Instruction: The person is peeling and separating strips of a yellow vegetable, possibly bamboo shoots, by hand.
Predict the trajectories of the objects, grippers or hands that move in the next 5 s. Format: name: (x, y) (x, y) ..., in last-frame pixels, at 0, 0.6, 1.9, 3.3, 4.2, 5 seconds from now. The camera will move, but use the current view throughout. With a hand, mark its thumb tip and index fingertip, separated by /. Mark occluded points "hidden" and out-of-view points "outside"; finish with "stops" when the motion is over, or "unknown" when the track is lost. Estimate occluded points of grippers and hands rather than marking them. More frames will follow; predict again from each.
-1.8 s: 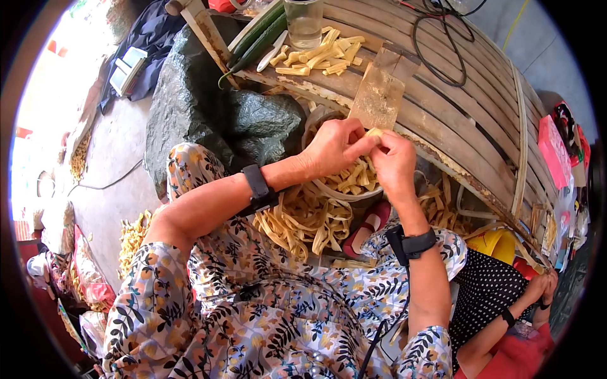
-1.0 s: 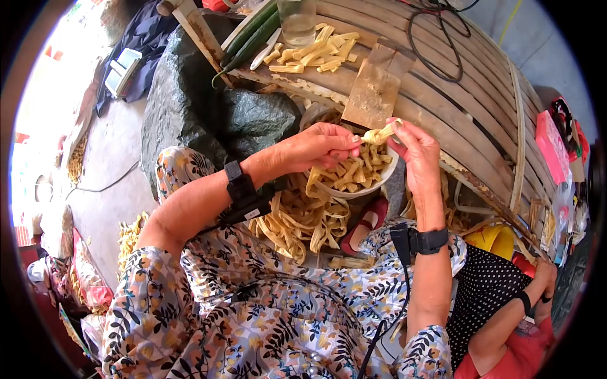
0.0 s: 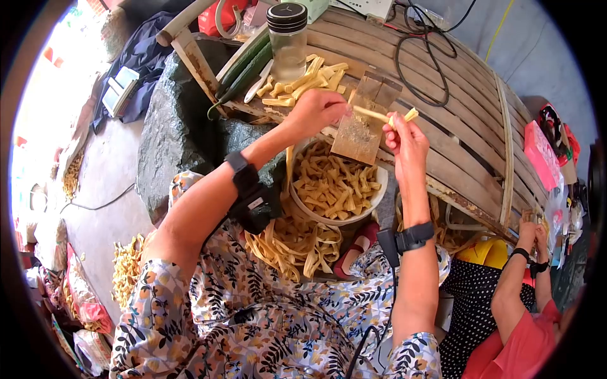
yellow strip: (368, 113) (371, 100) (345, 184) (353, 159) (363, 164) (355, 158)
left hand: (348, 110)/(346, 115) (355, 97)/(353, 102) (333, 167)/(329, 162) (350, 157)/(343, 156) (347, 166)/(345, 181) (342, 166)/(343, 166)
right hand: (398, 116)/(388, 117) (399, 104)/(392, 105) (345, 188)/(342, 192) (354, 165)/(354, 161) (382, 150)/(377, 150) (369, 146)/(366, 149)

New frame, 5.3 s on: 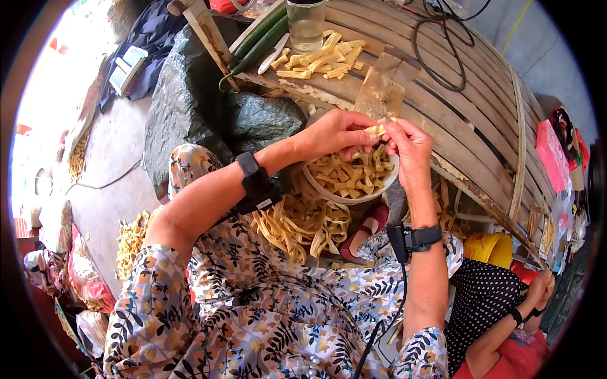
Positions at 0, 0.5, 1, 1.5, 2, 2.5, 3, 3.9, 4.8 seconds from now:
yellow strip: (377, 131) (376, 131) (376, 124) (372, 131) (387, 78) (388, 74) (349, 95) (375, 145) (376, 136)
left hand: (377, 137)/(378, 140) (382, 139)/(378, 146) (369, 132)/(372, 140) (362, 136)/(362, 145) (371, 76)/(368, 79) (373, 73)/(368, 76) (351, 99)/(362, 102) (367, 129)/(364, 141) (369, 127)/(369, 134)
right hand: (390, 121)/(383, 123) (386, 120)/(380, 120) (406, 114)/(398, 113) (381, 132)/(379, 126) (416, 85)/(412, 92) (415, 82)/(411, 88) (383, 130)/(376, 133) (377, 147)/(357, 156) (370, 136)/(370, 135)

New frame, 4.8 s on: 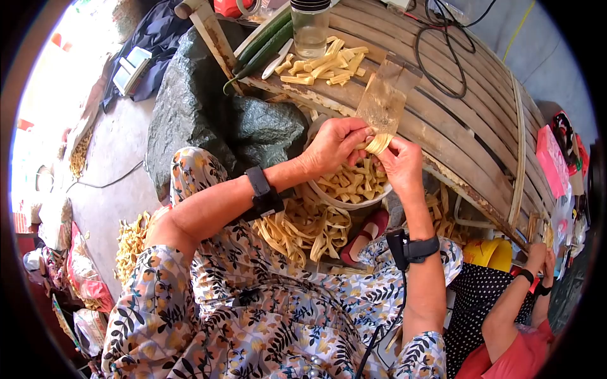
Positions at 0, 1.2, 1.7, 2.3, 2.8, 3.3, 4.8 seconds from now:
yellow strip: (377, 143) (384, 145) (367, 148) (345, 93) (365, 128) (368, 148) (370, 146)
left hand: (370, 134)/(371, 141) (369, 149)/(366, 162) (363, 148)/(367, 161) (347, 83)/(360, 86) (363, 140)/(367, 133) (359, 142)/(380, 133) (361, 147)/(366, 130)
right hand: (371, 143)/(371, 142) (373, 145)/(371, 145) (392, 136)/(387, 131) (350, 147)/(357, 114) (368, 126)/(367, 118) (378, 136)/(364, 138) (379, 141)/(369, 136)

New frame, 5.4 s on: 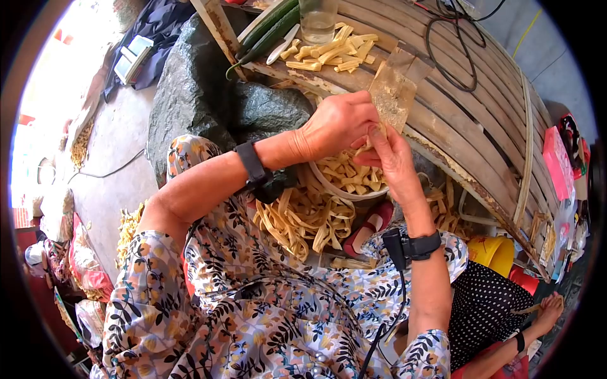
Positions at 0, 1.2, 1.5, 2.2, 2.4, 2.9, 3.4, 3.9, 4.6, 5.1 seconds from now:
yellow strip: (379, 133) (369, 126) (382, 125) (375, 127) (373, 129) (377, 129) (370, 130) (374, 131) (366, 125) (368, 120)
left hand: (368, 128)/(369, 120) (363, 111)/(354, 122) (375, 110)/(364, 121) (375, 115)/(369, 130) (375, 110)/(361, 125) (370, 106)/(374, 113) (367, 113)/(352, 125) (363, 96)/(351, 117) (368, 114)/(365, 118) (365, 105)/(360, 112)
right hand: (377, 128)/(365, 123) (374, 138)/(379, 119) (378, 136)/(380, 124) (375, 131)/(374, 130) (376, 134)/(378, 130) (390, 129)/(376, 127) (370, 135)/(364, 143) (378, 134)/(365, 151) (362, 149)/(362, 135) (369, 141)/(370, 133)

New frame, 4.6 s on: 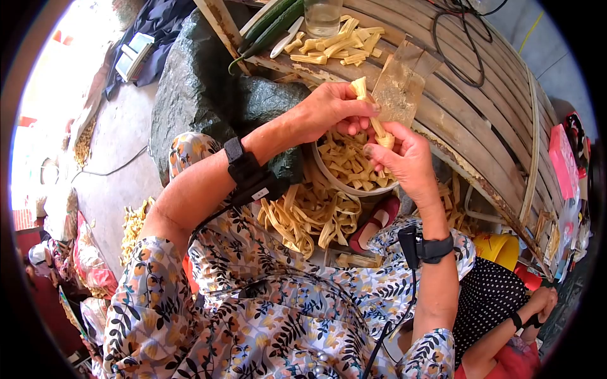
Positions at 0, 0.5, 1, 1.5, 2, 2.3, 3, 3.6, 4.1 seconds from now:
yellow strip: (375, 121) (376, 115) (376, 118) (374, 120) (381, 115) (380, 115) (385, 118) (398, 109) (409, 89)
left hand: (376, 110)/(373, 114) (374, 100)/(368, 107) (377, 109)/(372, 111) (371, 97)/(360, 113) (364, 86)/(364, 101) (367, 89)/(367, 113) (370, 102)/(370, 118) (390, 98)/(389, 98) (398, 76)/(396, 74)
right hand: (370, 146)/(370, 131) (378, 137)/(378, 129) (383, 138)/(385, 135) (380, 141)/(379, 140) (402, 132)/(394, 114) (404, 129)/(399, 111) (398, 131)/(395, 117) (412, 117)/(411, 106) (431, 100)/(425, 93)

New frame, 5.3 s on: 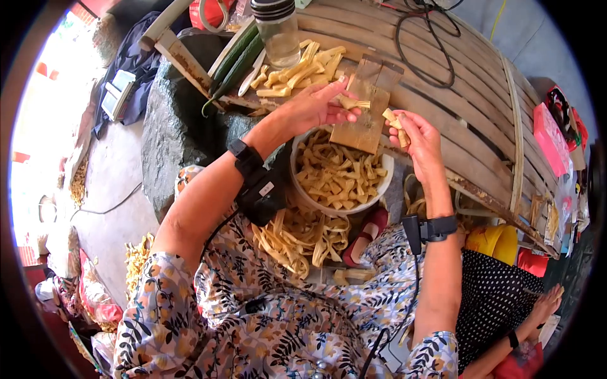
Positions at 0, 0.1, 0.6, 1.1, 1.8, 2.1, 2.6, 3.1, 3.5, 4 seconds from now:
yellow strip: (354, 103) (350, 124) hidden hidden hidden hidden hidden hidden hidden hidden
long yellow strip: hidden hidden hidden (288, 228) (355, 141) (340, 174) (346, 188) (339, 176) (349, 158) (340, 189)
short knotted yellow piece: (396, 126) (388, 148) hidden hidden hidden hidden hidden hidden hidden hidden
left hand: (344, 77)/(357, 99) (340, 92)/(357, 119) (333, 159)/(333, 158) (327, 167)/(329, 165) (293, 110)/(309, 109) (307, 178)/(323, 135) (297, 178)/(306, 151) (326, 169)/(330, 160) (342, 166)/(336, 160) (336, 170)/(332, 166)
right hand: (402, 115)/(394, 113) (396, 135)/(386, 133) (333, 227)/(335, 226) (281, 215)/(289, 216) (390, 194)/(382, 196) (400, 213)/(399, 214) (404, 199)/(402, 199) (384, 180)/(377, 174) (377, 158)/(368, 154) (339, 212)/(338, 213)

